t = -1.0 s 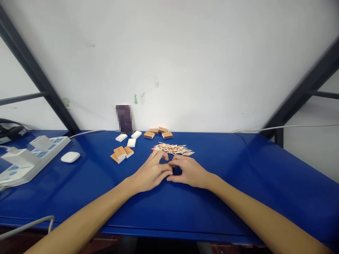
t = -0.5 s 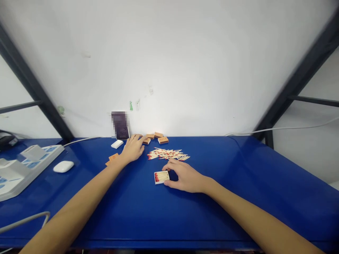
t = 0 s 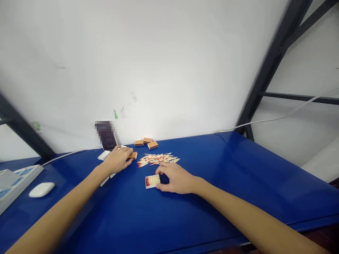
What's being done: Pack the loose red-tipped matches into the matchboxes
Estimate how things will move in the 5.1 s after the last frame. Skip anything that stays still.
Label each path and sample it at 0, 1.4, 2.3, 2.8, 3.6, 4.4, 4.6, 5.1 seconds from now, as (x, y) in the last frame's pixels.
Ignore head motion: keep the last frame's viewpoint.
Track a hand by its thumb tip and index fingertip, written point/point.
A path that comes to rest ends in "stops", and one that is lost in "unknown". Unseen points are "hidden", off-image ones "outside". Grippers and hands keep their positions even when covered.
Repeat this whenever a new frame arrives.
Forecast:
orange matchbox sleeve: (133, 155) (142, 183) (146, 185) (147, 184) hidden hidden (117, 179) (117, 179)
empty white matchbox tray: (114, 161) (114, 161) (114, 161) (114, 161) (114, 160) (134, 157) (159, 185) (161, 192)
left hand: (132, 157)/(131, 156) (147, 189)/(152, 179) (151, 190)/(154, 185) (150, 189)/(155, 184) (127, 177)/(133, 178) (134, 171)/(138, 167) (156, 201)/(159, 198) (138, 172)/(140, 177)
right hand: (158, 187)/(158, 178) (160, 184)/(159, 180) (158, 187)/(149, 179) (157, 188)/(148, 179) (168, 166)/(165, 163) (164, 173)/(158, 172) (165, 162)/(160, 161) (156, 148)/(155, 144)

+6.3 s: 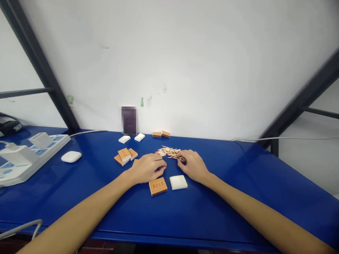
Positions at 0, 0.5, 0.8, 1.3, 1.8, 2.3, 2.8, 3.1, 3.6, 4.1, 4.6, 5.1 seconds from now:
small bunch of red-tipped matches: hidden hidden hidden hidden (181, 166) (181, 166) (181, 166) (176, 165) (173, 168) stops
left hand: (165, 166)/(165, 168) (163, 163)/(163, 164) (164, 166)/(164, 167) (167, 167)/(172, 159) (164, 168)/(175, 161) (172, 163)/(175, 156) (173, 161)/(174, 163) (166, 165)/(166, 167) (169, 167)/(169, 170) (171, 167)/(170, 164) (166, 166)/(167, 167) (169, 168)/(168, 167)
right hand: (180, 159)/(178, 160) (180, 159)/(178, 160) (179, 160)/(178, 161) (177, 159)/(175, 160) (182, 161)/(177, 158) (184, 158)/(179, 153) (184, 158)/(183, 159) (185, 158)/(182, 159) (180, 163)/(180, 165) (180, 164)/(173, 167) (184, 159)/(177, 156) (183, 160)/(176, 158)

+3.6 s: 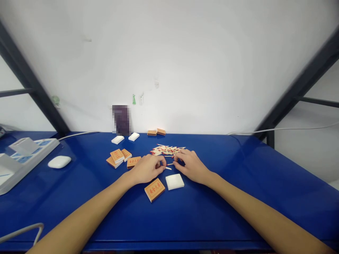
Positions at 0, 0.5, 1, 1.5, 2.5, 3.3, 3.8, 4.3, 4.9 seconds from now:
left hand: (164, 166)/(164, 169) (166, 166)/(166, 163) (161, 165)/(162, 166) (164, 167)/(163, 165) (167, 167)/(166, 164) (166, 168)/(163, 166) (165, 162)/(165, 164) stops
right hand: (175, 161)/(176, 163) (176, 162)/(168, 165) (179, 157)/(173, 154) (179, 158)/(172, 156) (175, 161)/(170, 162) (177, 163)/(167, 164) (176, 163)/(163, 161) (174, 162)/(170, 160) (175, 162)/(170, 162)

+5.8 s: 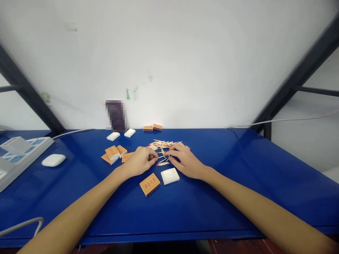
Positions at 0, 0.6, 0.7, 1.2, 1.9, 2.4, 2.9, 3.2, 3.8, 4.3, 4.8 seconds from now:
left hand: (156, 159)/(158, 162) (159, 157)/(161, 160) (159, 158)/(161, 161) (161, 157)/(163, 161) (160, 154)/(160, 157) (156, 149)/(153, 154) (154, 154)/(155, 158) (152, 156)/(156, 159) (155, 153)/(154, 156) (158, 160)/(161, 160) (158, 165)/(161, 163)
right hand: (170, 157)/(164, 156) (167, 160)/(166, 160) (167, 158)/(167, 161) (170, 154)/(170, 160) (170, 153)/(171, 159) (168, 157)/(165, 159) (169, 159)/(166, 160) (171, 159)/(167, 160) (170, 160)/(166, 164) (174, 157)/(168, 161) (171, 158)/(171, 160)

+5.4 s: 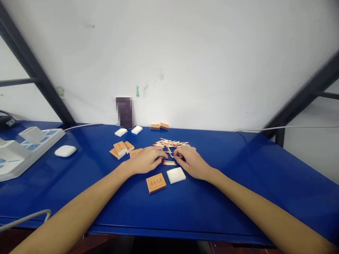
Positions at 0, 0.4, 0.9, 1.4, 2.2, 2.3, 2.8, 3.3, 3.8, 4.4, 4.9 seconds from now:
left hand: (161, 157)/(168, 160) (163, 155)/(162, 156) (162, 152)/(164, 152) (160, 153)/(166, 152) (163, 152)/(164, 154) (164, 154)/(162, 156) (158, 153)/(157, 156) (163, 153)/(163, 157) (160, 155)/(167, 157) (159, 157)/(168, 158) (158, 158)/(169, 154)
right hand: (176, 156)/(176, 159) (177, 157)/(177, 158) (176, 154)/(176, 157) (173, 157)/(171, 158) (176, 156)/(174, 158) (176, 156)/(175, 159) (175, 157)/(174, 160) (173, 156)/(170, 154) (175, 156)/(167, 156) (176, 157)/(168, 159) (176, 159)/(170, 159)

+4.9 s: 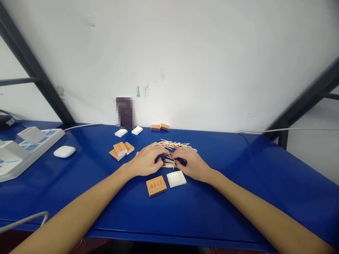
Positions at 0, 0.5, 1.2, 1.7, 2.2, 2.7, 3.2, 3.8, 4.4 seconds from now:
left hand: (159, 159)/(170, 156) (169, 169)/(173, 157) (169, 169)/(172, 156) (168, 168)/(174, 151) (168, 167)/(170, 154) (168, 166)/(166, 162) (162, 159)/(164, 152) (157, 152)/(162, 151) (155, 152)/(156, 151)
right hand: (177, 161)/(171, 161) (175, 161)/(171, 163) (174, 161)/(172, 163) (173, 160)/(168, 162) (175, 158)/(173, 165) (179, 158)/(175, 160) (184, 159)/(186, 161) (177, 154)/(178, 158) (168, 154)/(166, 153)

